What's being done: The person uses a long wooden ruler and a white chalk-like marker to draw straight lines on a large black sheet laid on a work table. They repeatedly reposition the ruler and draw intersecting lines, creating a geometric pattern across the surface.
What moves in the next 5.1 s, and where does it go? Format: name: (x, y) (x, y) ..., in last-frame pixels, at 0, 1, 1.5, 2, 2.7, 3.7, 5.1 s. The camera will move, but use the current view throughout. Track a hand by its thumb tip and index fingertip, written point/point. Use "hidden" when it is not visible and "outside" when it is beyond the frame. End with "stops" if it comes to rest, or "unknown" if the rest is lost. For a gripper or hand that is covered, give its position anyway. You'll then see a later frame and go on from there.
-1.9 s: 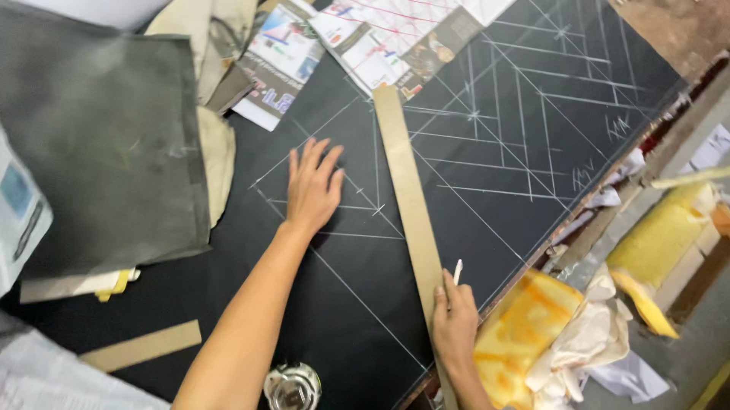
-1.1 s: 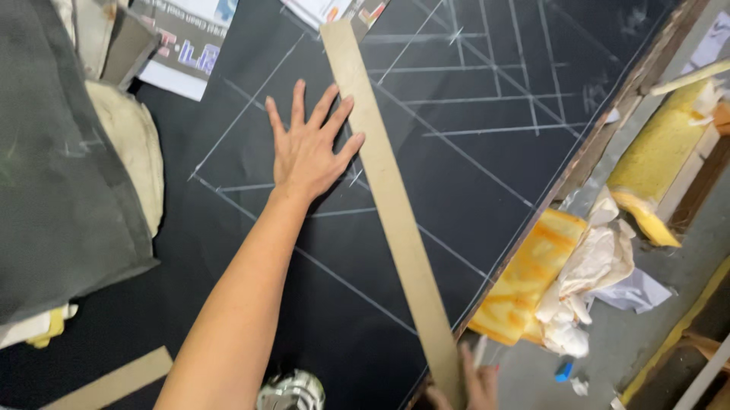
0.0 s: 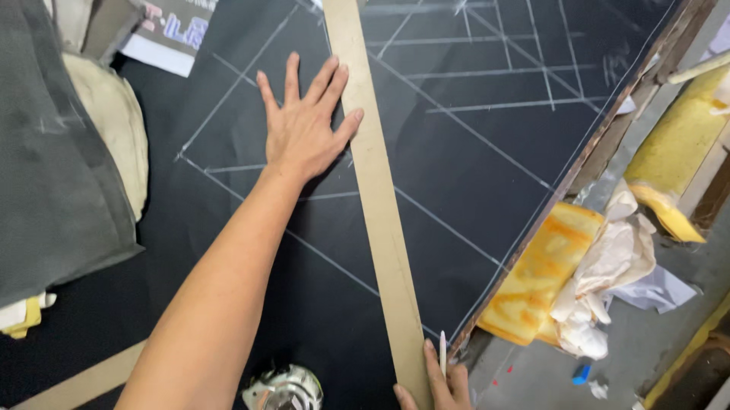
white chalk marker: (443, 355) (451, 358) (452, 359) (455, 348) (460, 356) (463, 354) (473, 344)
left hand: (360, 113)/(342, 67) (341, 104)/(341, 66) (350, 105)/(348, 67) (349, 105)/(344, 67) (356, 108)/(346, 68) (359, 107)/(347, 67) (371, 152)/(344, 67)
right hand: (400, 386)/(430, 345) (405, 385)/(435, 350) (405, 385)/(440, 347) (420, 345)/(455, 321) (421, 380)/(447, 347) (441, 337)/(448, 344) (448, 356)/(461, 318)

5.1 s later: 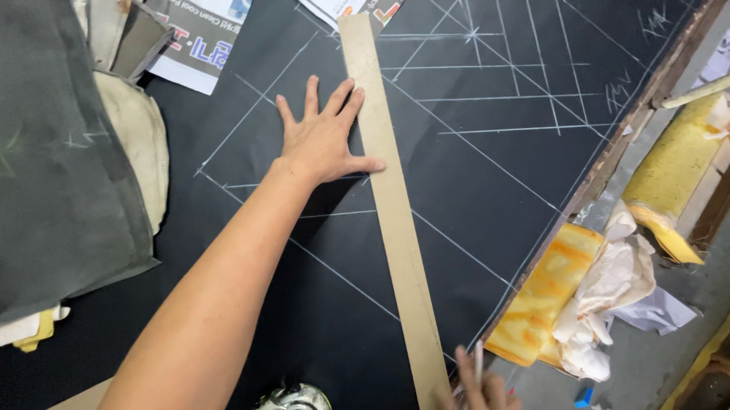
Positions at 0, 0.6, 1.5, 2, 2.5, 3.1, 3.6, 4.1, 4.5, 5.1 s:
long wooden ruler: (399, 235) (393, 237) (385, 235) (385, 240) (388, 238) (387, 235) (382, 233) (375, 229) (489, 180) (487, 135)
white chalk marker: (478, 363) (417, 220) (432, 307) (419, 234) (399, 169) (399, 164) (411, 220) (443, 390) (498, 347) (617, 254)
left hand: (382, 171)/(357, 89) (376, 181)/(373, 101) (364, 174)/(360, 100) (367, 189)/(365, 102) (370, 193)/(367, 105) (370, 193)/(369, 105) (365, 188)/(365, 99) (364, 170)/(352, 108) (382, 316)/(372, 281) (394, 342)/(382, 313)
right hand: (453, 376)/(466, 337) (427, 238)/(424, 220) (390, 343)/(422, 308) (427, 253)/(426, 228) (415, 192)/(405, 168) (420, 188)/(408, 163) (432, 243)/(418, 215) outside/(429, 379) outside/(554, 377) (570, 318)/(595, 272)

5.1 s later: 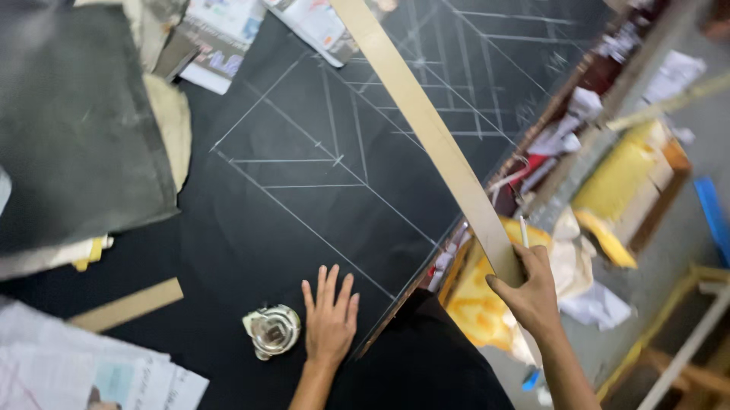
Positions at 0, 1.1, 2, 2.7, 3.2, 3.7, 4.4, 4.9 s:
long wooden ruler: (436, 139) (335, 193) (327, 200) (336, 200) (342, 199) (338, 199) (340, 194) (339, 192)
white chalk marker: (525, 233) (453, 174) (350, 180) (337, 177) (360, 178) (336, 179) (364, 203) (347, 203)
left hand: (356, 298)/(348, 276) (285, 203)/(243, 197) (331, 206)/(247, 206) (331, 204)/(248, 204) (331, 205)/(246, 203) (332, 204)/(247, 205) (329, 197)/(245, 198) (330, 196)/(246, 197)
right hand: (490, 281)/(510, 247) (463, 207)/(446, 173) (370, 178)/(354, 177) (352, 171)/(337, 172) (379, 172)/(362, 173) (358, 174)/(337, 173) (382, 199)/(364, 198) (372, 206)/(352, 201)

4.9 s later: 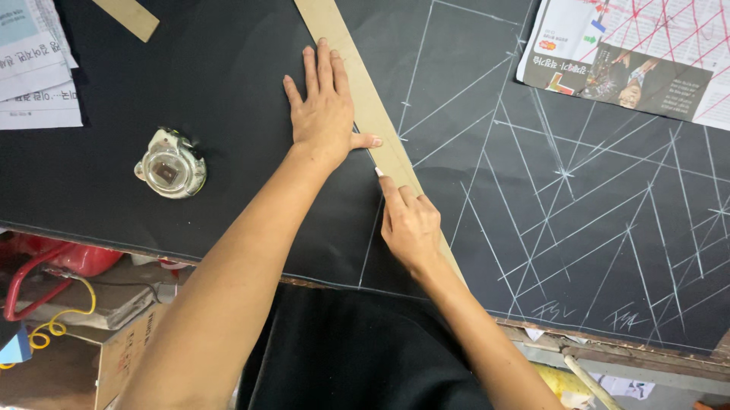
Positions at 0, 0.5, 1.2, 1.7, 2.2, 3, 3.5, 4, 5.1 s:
long wooden ruler: (389, 157) (392, 158) (386, 153) (397, 147) (391, 163) (383, 197) (375, 190) stops
white chalk marker: (380, 174) (392, 193) (467, 210) (470, 212) (473, 247) (444, 250) (439, 256) stops
left hand: (379, 148)/(330, 54) (380, 148)/(331, 53) (374, 138)/(329, 60) (329, 183)/(315, 146) (322, 158)/(300, 119) (342, 142)/(311, 88) stops
right hand: (390, 202)/(385, 179) (402, 216)/(396, 195) (415, 239)/(445, 224) (449, 228)/(449, 227) (449, 258)/(452, 259) (411, 277)/(436, 252) (410, 282)/(433, 255) (410, 287)/(432, 260) (415, 281)/(433, 257)

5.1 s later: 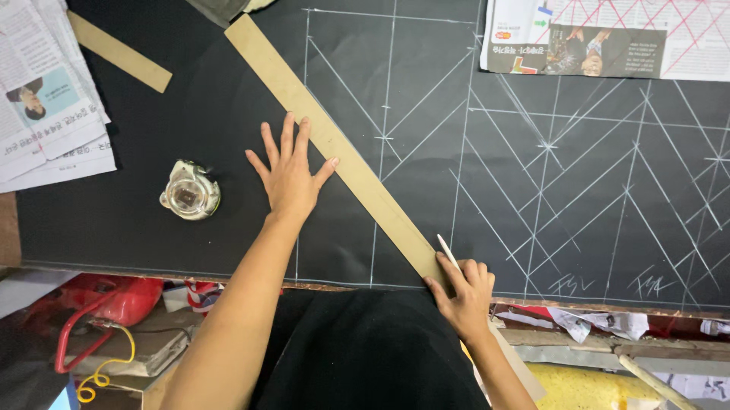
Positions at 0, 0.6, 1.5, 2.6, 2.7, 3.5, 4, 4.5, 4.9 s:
long wooden ruler: (371, 194) (370, 193) (369, 197) (372, 200) (373, 200) (365, 193) (432, 230) (399, 194) (397, 187)
white chalk marker: (448, 253) (447, 253) (446, 251) (431, 226) (432, 227) (439, 245) (424, 294) (382, 261) (374, 251)
left hand: (337, 162)/(304, 120) (337, 163)/(303, 120) (337, 163)/(303, 121) (334, 164)/(301, 122) (334, 164)/(301, 122) (311, 142)/(288, 108) (414, 65)/(441, 47) (476, 111)/(504, 81) (480, 106)/(504, 78)
right hand: (427, 279)/(440, 253) (427, 279)/(440, 253) (427, 278)/(440, 253) (401, 265)/(421, 230) (402, 264)/(421, 231) (412, 265)/(420, 260) (399, 286)/(407, 285) (356, 250)/(368, 248) (334, 238)/(363, 242)

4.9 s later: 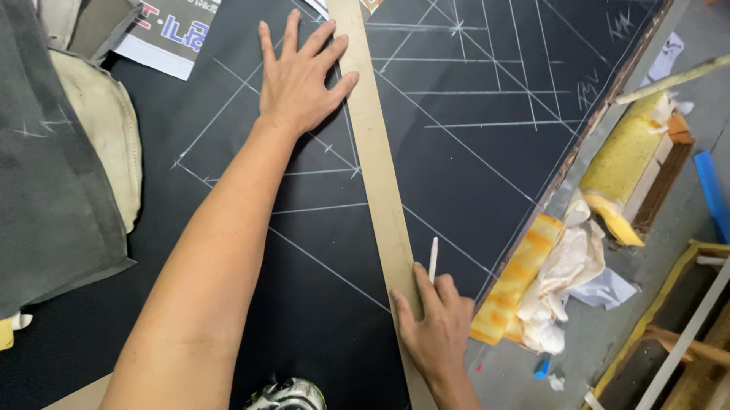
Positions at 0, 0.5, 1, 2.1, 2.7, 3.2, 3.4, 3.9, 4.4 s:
left hand: (356, 76)/(344, 40) (352, 74)/(344, 38) (352, 76)/(346, 39) (354, 110)/(353, 52) (355, 114)/(352, 49) (306, 77)/(353, 52) (303, 72)/(349, 53) (289, 79)/(343, 52) (287, 76)/(344, 54)
right hand: (396, 293)/(417, 265) (384, 302)/(416, 265) stops

